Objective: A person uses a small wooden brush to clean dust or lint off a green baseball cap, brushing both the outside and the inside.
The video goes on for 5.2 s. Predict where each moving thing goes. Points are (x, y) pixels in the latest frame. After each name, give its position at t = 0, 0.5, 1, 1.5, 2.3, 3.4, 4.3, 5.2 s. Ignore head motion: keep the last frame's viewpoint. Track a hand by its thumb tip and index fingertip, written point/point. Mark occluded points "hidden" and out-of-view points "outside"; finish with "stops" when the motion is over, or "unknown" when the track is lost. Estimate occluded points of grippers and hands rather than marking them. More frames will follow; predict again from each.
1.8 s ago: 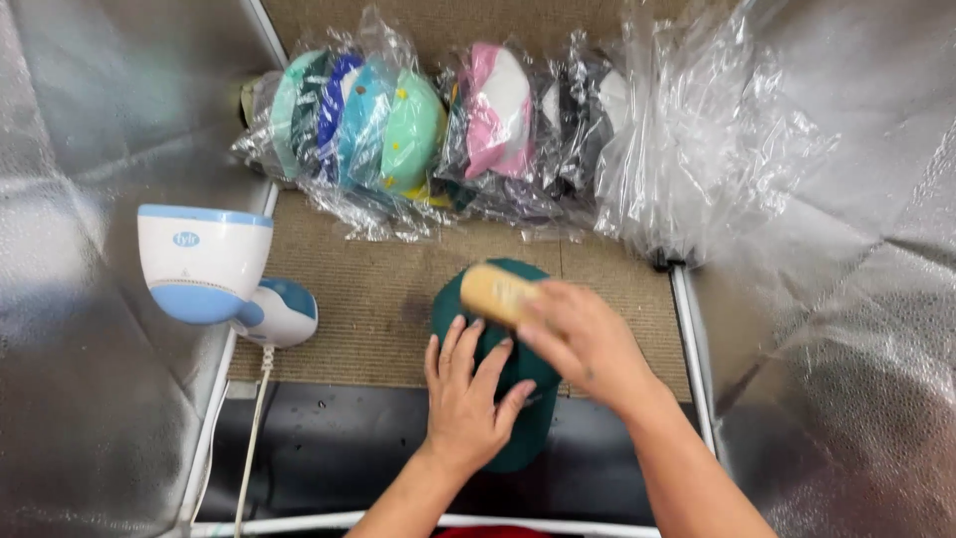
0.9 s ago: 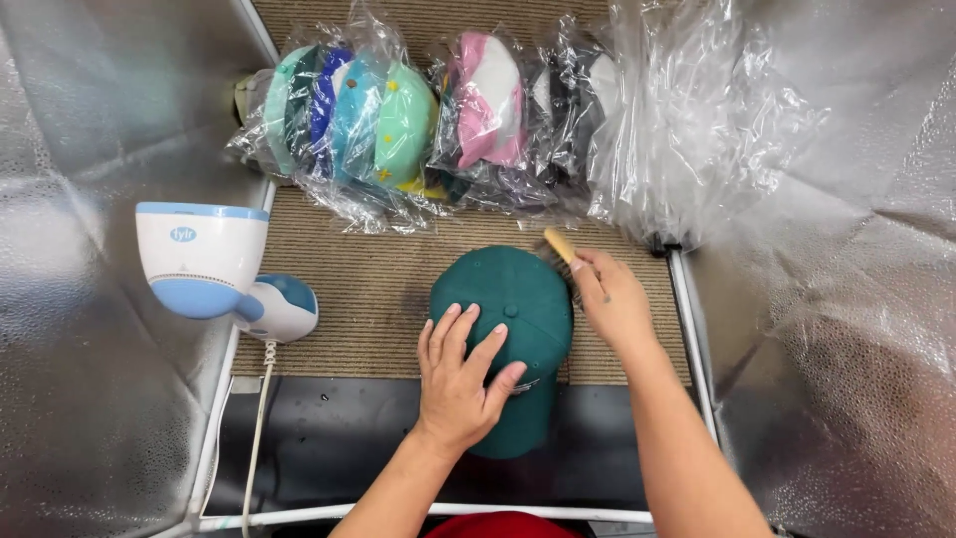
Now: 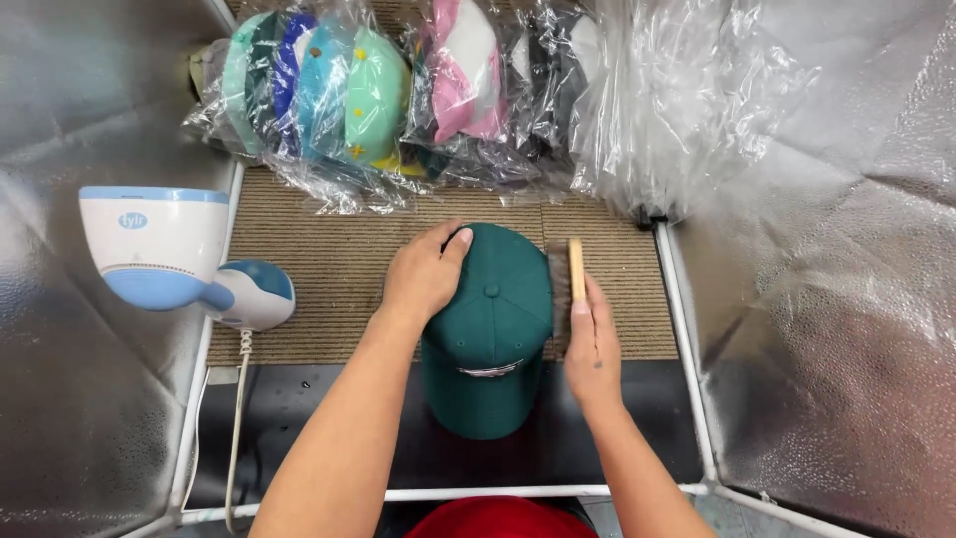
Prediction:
small wooden brush: (572, 287) (565, 335) (527, 232) (584, 283) (601, 308) (475, 442) (508, 407) (548, 377)
right hand: (583, 300)/(585, 274) (577, 334)/(575, 327) (539, 257)/(544, 234) (597, 303)/(604, 275) (597, 344)/(613, 314) (504, 449)/(492, 420) (532, 414)/(527, 397) (567, 380)/(569, 366)

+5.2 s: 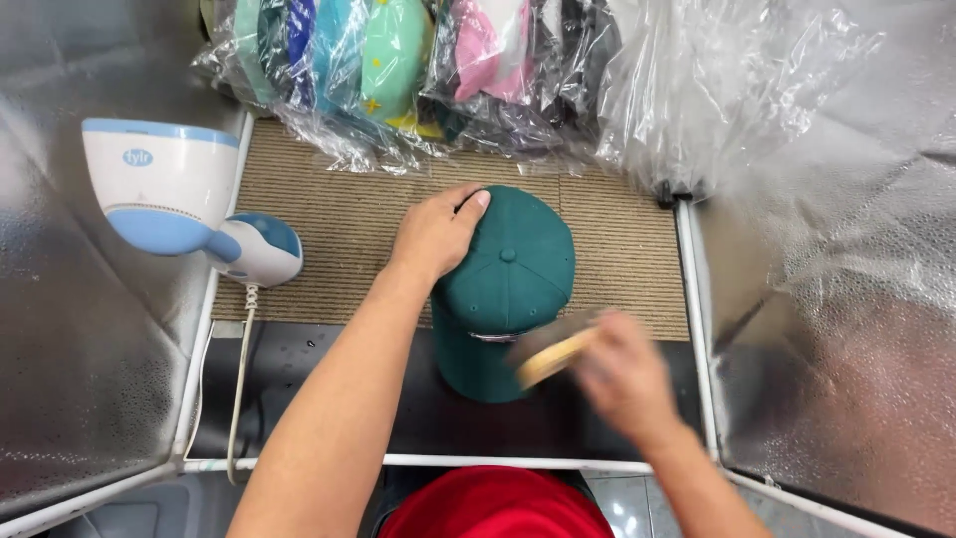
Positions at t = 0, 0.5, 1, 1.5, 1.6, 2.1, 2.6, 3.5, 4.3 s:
small wooden brush: (559, 351) (528, 320) (563, 256) (634, 241) (599, 244) (428, 160) (390, 252) (370, 294) (367, 305)
left hand: (482, 191)/(477, 186) (481, 192)/(476, 186) (481, 190)/(475, 186) (498, 186)/(472, 133) (561, 275)/(553, 190) (438, 180)/(422, 157) (414, 278)/(388, 240) (406, 310)/(361, 288) (368, 320)/(352, 285)
right hand: (577, 355)/(581, 341) (520, 366)/(545, 309) (544, 318)/(555, 276) (615, 270)/(644, 252) (575, 283)/(617, 244) (536, 271)/(549, 259) (496, 199)/(486, 190) (503, 192)/(498, 186) (505, 189)/(499, 183)

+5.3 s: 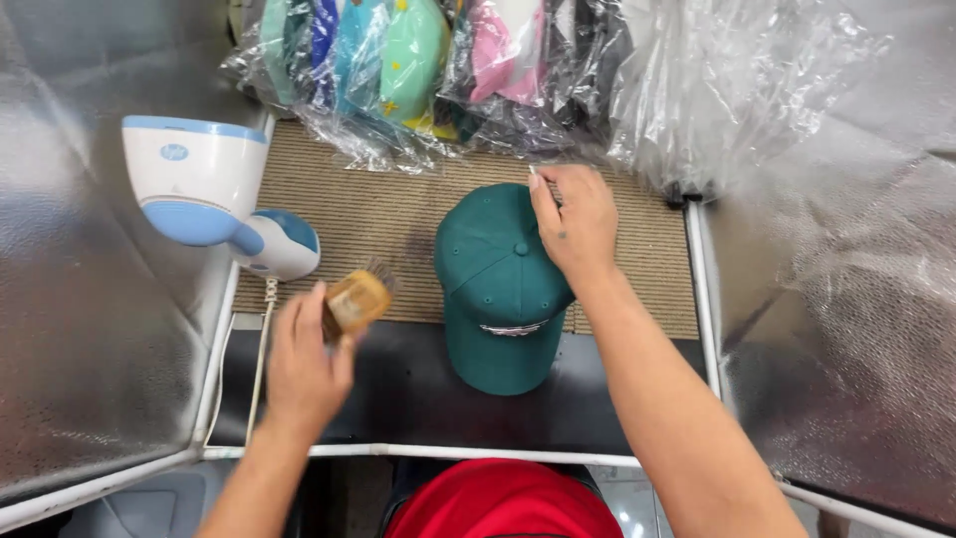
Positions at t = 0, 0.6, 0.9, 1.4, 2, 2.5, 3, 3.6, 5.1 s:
green baseball cap: (503, 287) (503, 287) (503, 287) (510, 285) (509, 281) (516, 266) (520, 259) (581, 190) (490, 317)
small wooden brush: (353, 303) (625, 351) (635, 350) (635, 350) (635, 350) (635, 350) (635, 350) (635, 350) (627, 360)
black dome-shaped hat form: hidden hidden hidden hidden hidden hidden (509, 191) (579, 111) (559, 179)
left hand: (350, 331)/(318, 286) (474, 366)/(474, 349) (445, 290)/(413, 268) (478, 250)/(437, 254) (488, 202)/(460, 207) (480, 218)/(470, 194) (457, 270)/(436, 268) (531, 170)/(498, 187) (439, 351)/(429, 330)
right hand: (536, 176)/(536, 170) (606, 360)/(632, 322) (599, 327)/(626, 293) (543, 262)/(575, 256) (537, 217)/(556, 214) (538, 234)/(554, 208) (565, 237)/(586, 220) (612, 191)/(638, 177) (608, 354)/(637, 317)

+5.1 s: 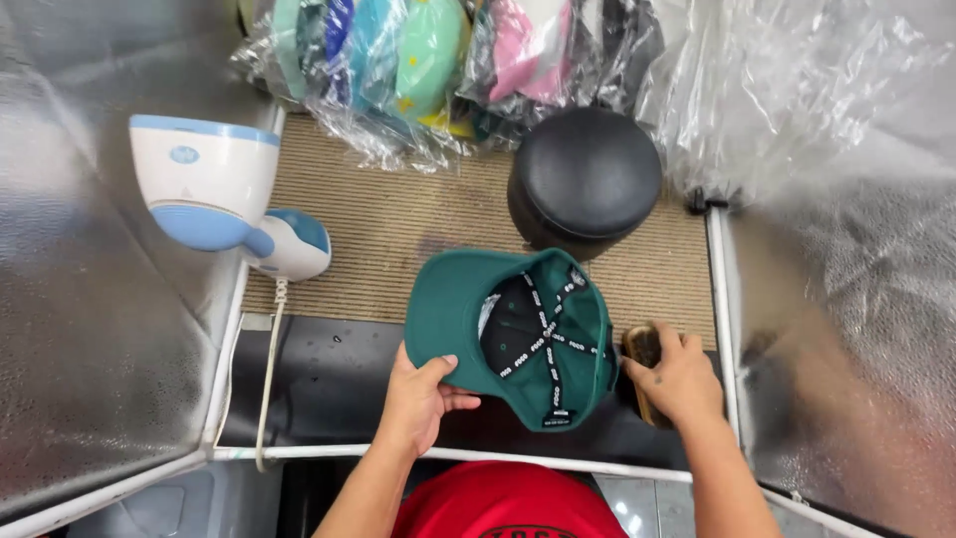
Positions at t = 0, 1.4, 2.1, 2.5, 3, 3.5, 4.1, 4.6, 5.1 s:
green baseball cap: (515, 336) (544, 341) (531, 350) (538, 334) (521, 342) (536, 348) stops
small wooden brush: (645, 371) (480, 341) (532, 278) (492, 318) (532, 288) (492, 311) (519, 292) (497, 313) (473, 356)
left hand: (453, 357)/(442, 334) (482, 391)/(469, 346) (485, 384)/(473, 346) (487, 381)/(475, 345) (483, 387)/(462, 340) (485, 393)/(471, 349) stops
right hand: (624, 361)/(654, 323) (501, 378)/(482, 353) (539, 319)/(542, 283) (507, 362)/(493, 332) (535, 326)/(543, 283) (515, 347)/(499, 317) (530, 330)/(524, 299) (513, 347)/(497, 326) (497, 384)/(476, 361)

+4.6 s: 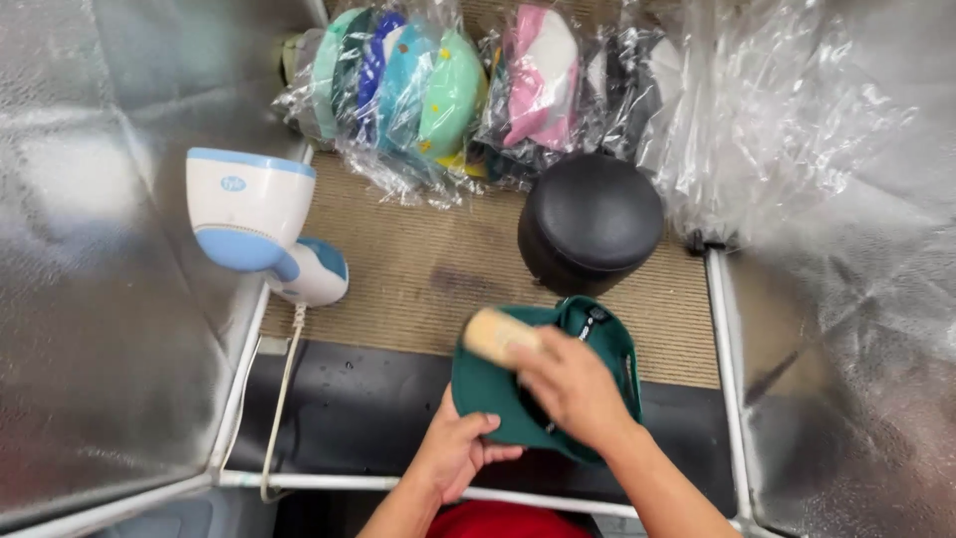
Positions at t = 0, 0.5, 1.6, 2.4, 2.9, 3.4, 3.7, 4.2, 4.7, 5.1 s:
small wooden brush: (509, 342) (485, 384) (557, 309) (517, 339) (505, 359) (542, 312) (537, 292) (495, 332) (484, 390) (542, 315)
right hand: (526, 375)/(510, 353) (509, 411)/(490, 387) (555, 347)/(563, 314) (530, 376)/(525, 341) (523, 402)/(514, 363) (544, 351)/(554, 313) (538, 329)/(539, 301) (510, 363)/(497, 336) (509, 419)/(490, 380) (545, 348)/(554, 317)

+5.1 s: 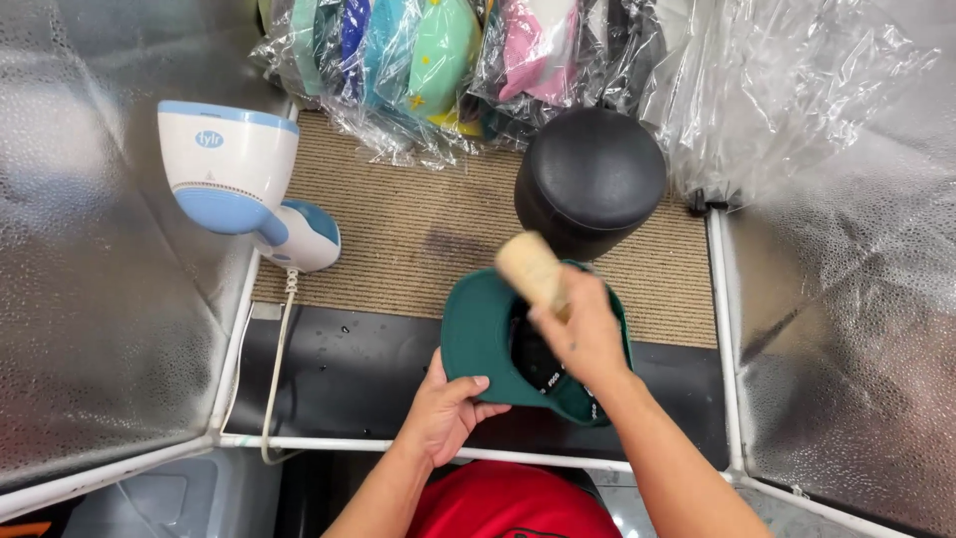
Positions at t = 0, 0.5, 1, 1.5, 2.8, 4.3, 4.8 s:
small wooden brush: (535, 275) (490, 352) (517, 298) (525, 274) (510, 298) (480, 338) (539, 278)
right hand: (538, 308)/(547, 278) (510, 384)/(500, 330) (523, 340)/(545, 289) (527, 310)/(552, 266) (520, 344)/(538, 294) (500, 379)/(503, 324) (540, 316)/(567, 268)

